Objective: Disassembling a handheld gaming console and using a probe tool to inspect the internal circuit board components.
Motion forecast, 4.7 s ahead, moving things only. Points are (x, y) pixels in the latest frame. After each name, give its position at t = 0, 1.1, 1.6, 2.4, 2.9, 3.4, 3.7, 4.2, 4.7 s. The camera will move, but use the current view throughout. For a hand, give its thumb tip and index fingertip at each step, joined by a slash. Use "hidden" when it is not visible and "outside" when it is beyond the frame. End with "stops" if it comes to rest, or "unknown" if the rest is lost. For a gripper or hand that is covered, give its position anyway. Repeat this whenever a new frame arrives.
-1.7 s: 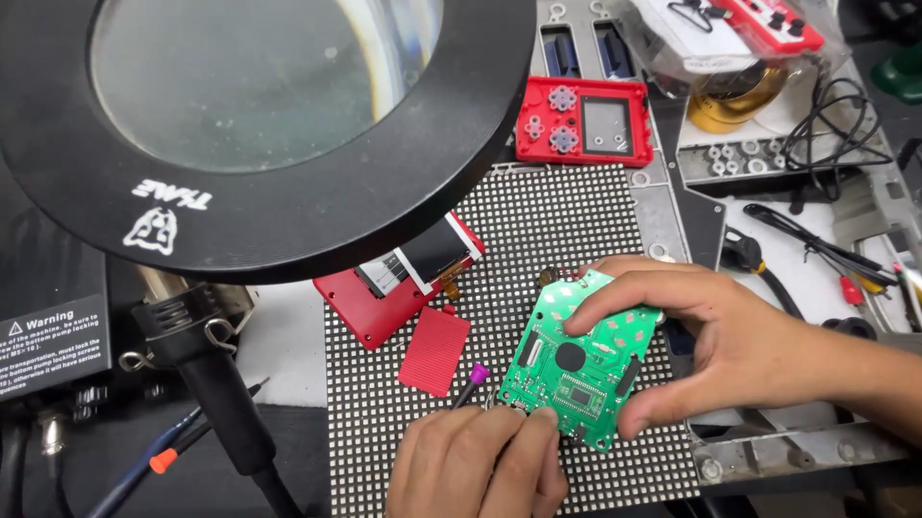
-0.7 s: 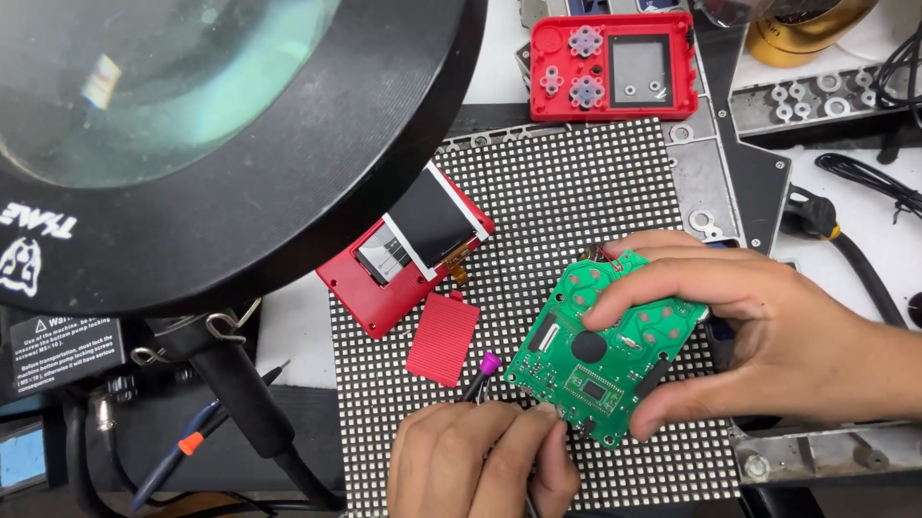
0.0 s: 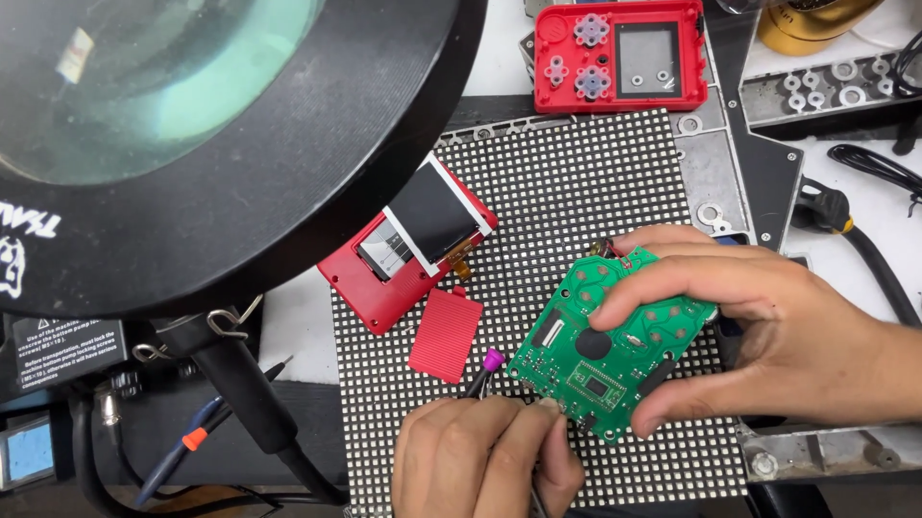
green circuit board: (606, 344) (608, 360) (603, 399) (611, 429) (615, 456) (612, 484) (605, 488) (646, 422) (655, 378)
metal tweezers: (537, 501) outside outside outside outside outside outside outside outside
left hand: (555, 413)/(552, 402) (529, 412)/(542, 401) (532, 463)/(546, 450) (532, 483)/(553, 471) (555, 493)/(574, 472) (555, 516)/(566, 495) (525, 511)/(550, 495) (514, 458)/(550, 437) (531, 405)/(568, 371)
right hand: (646, 430)/(608, 326) (662, 445)/(608, 327) (662, 460)/(586, 328) (628, 407)/(616, 312) (619, 434)/(555, 406) (623, 478)/(558, 426) (616, 460)/(553, 418) (612, 385)/(581, 373) (636, 377)/(593, 334)

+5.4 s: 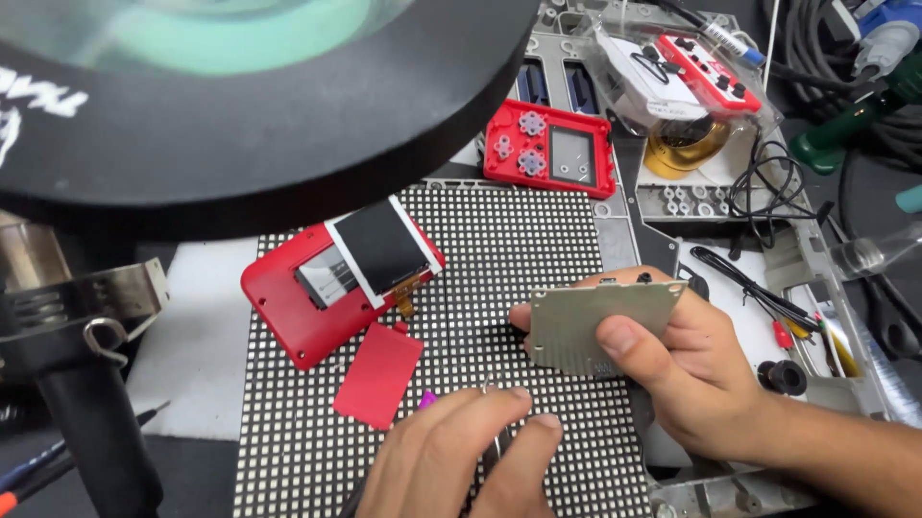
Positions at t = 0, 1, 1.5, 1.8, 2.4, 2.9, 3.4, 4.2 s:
green circuit board: (599, 325) (592, 304) (593, 304) (596, 308) (597, 439) (589, 498) outside outside
metal tweezers: (494, 446) (519, 378) (523, 375) (524, 381) (491, 503) outside outside outside
left hand: (527, 428)/(553, 419) (564, 402)/(553, 369) (563, 406)/(554, 373) (563, 412)/(549, 373) (515, 504)/(519, 449) outside outside outside
right hand: (612, 328)/(582, 301) (609, 305)/(556, 292) (611, 304)/(564, 290) (615, 312)/(563, 298) (609, 465)/(538, 423) (609, 505)/(535, 482) (591, 513)/(540, 498) (588, 517)/(528, 509)

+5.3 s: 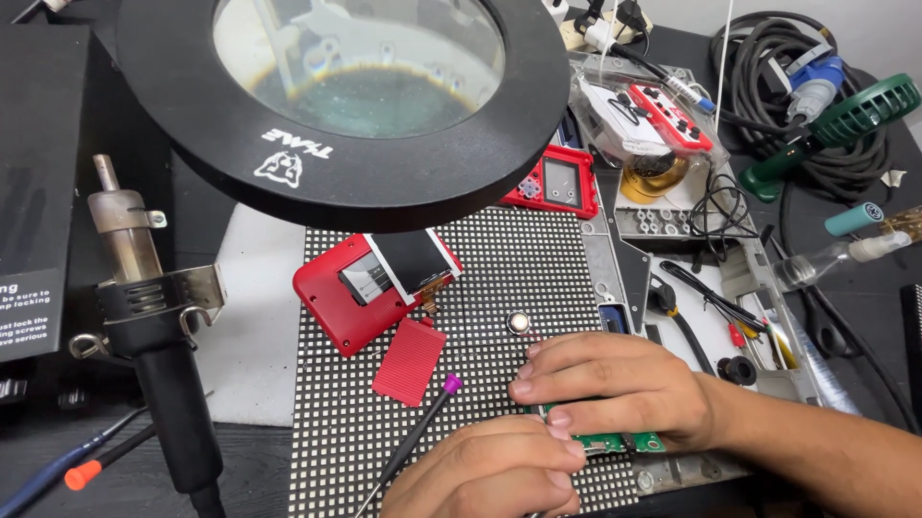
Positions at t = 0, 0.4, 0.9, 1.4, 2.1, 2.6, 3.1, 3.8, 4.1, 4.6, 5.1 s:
green circuit board: (601, 436) (596, 435) (593, 437) (596, 437) (593, 437) (595, 438) (593, 428) (591, 417) (592, 418) (581, 398) (573, 396)
metal tweezers: (547, 482) (525, 516) outside outside outside outside (516, 515) (511, 508) (511, 507) (542, 488) (567, 472)
left hand: (579, 500)/(572, 477) (564, 499)/(568, 474) (570, 484)/(562, 467) (574, 478)/(561, 467) (559, 490)/(562, 467) (564, 489)/(562, 467) (580, 490)/(559, 460) (568, 479)/(552, 462) (565, 478)/(549, 461) (546, 513)/(560, 467) (543, 492)/(579, 460)
right hand: (599, 427)/(555, 422) (597, 427)/(549, 422) (594, 429)/(546, 419) (590, 431)/(547, 421) (591, 431)/(545, 421) (597, 432)/(546, 421) (616, 440)/(548, 416) (607, 430)/(548, 409) (594, 424)/(547, 409) (583, 428)/(560, 420) (579, 419)/(565, 407)

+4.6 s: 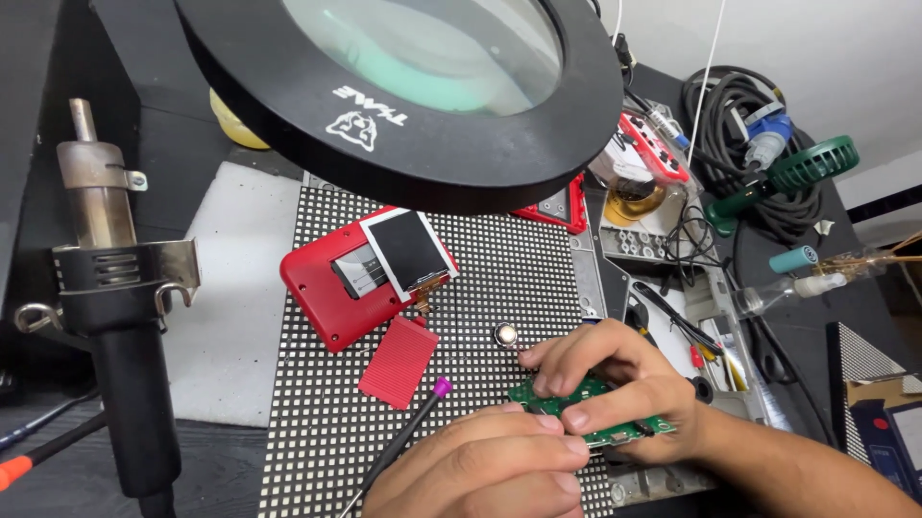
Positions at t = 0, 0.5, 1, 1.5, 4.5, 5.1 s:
green circuit board: (591, 404) (584, 402) (581, 399) (583, 396) (572, 382) (587, 412)
metal tweezers: (553, 493) (571, 479) (586, 467) (543, 415) (559, 445) (545, 425)
left hand: (569, 517)/(587, 470) (556, 498)/(593, 466) (512, 491)/(555, 471) (554, 418)/(579, 420) (562, 464)/(565, 447) (592, 463)/(577, 433)
right hand: (591, 434)/(571, 426) (591, 425)/(576, 413) (611, 423)/(592, 406) (590, 426)/(601, 397) (595, 419)/(592, 412) (591, 430)/(581, 438)

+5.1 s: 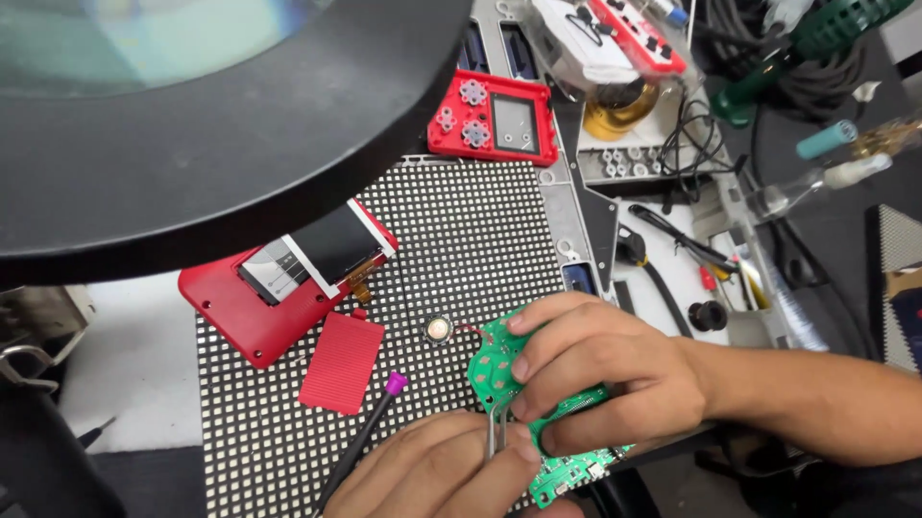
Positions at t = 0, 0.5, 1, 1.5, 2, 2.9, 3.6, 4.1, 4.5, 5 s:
green circuit board: (552, 407) (555, 410) (533, 404) (532, 401) (524, 393) (515, 391) (517, 394) (539, 414) (566, 442) (593, 485)
metal tweezers: (496, 437) (493, 440) (476, 450) (480, 453) (470, 453) (466, 453) (469, 450) (480, 478) outside (414, 389)
left hand: (556, 479)/(535, 444) (566, 475)/(532, 432) (520, 479)/(512, 453) (513, 461)/(509, 456) (504, 462)/(501, 454) (490, 457)/(497, 459) (497, 458)/(501, 452) (521, 494)/(514, 469) outside (383, 439)/(408, 417)
right hand: (556, 432)/(547, 440) (593, 457)/(542, 436) (581, 517)/(533, 438) (567, 476)/(534, 429) (553, 461)/(528, 421) (543, 459)/(522, 421) (545, 467)/(524, 427) (572, 505)/(540, 457) outside/(571, 483) outside

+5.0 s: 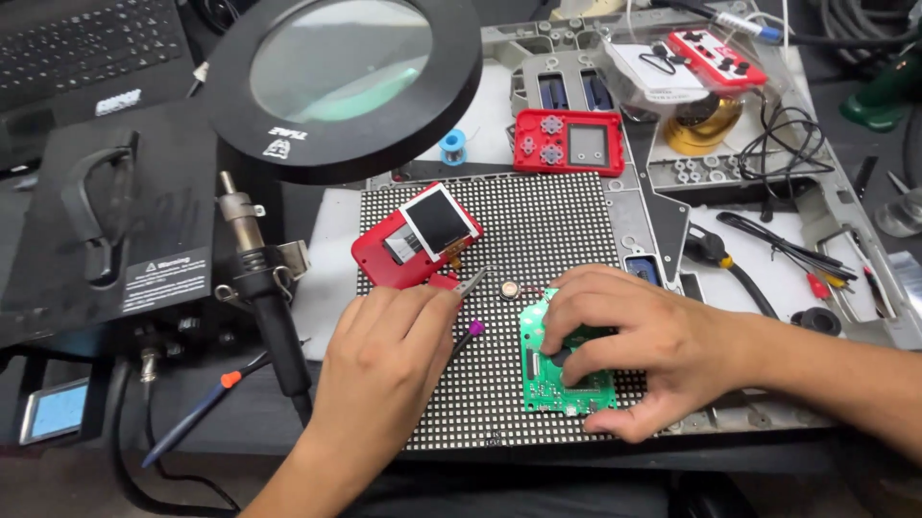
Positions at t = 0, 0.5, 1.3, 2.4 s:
green circuit board: (566, 353) (571, 352) (606, 353) (674, 366)
metal tweezers: (461, 291) (488, 294) hidden hidden
left hand: (441, 320)/(455, 304) (473, 311)/(487, 298) (538, 297)/(540, 291) (578, 316)/(594, 309)
right hand: (581, 427)/(574, 384) (584, 423)/(578, 385) (623, 413)/(611, 375) (691, 440)/(676, 398)

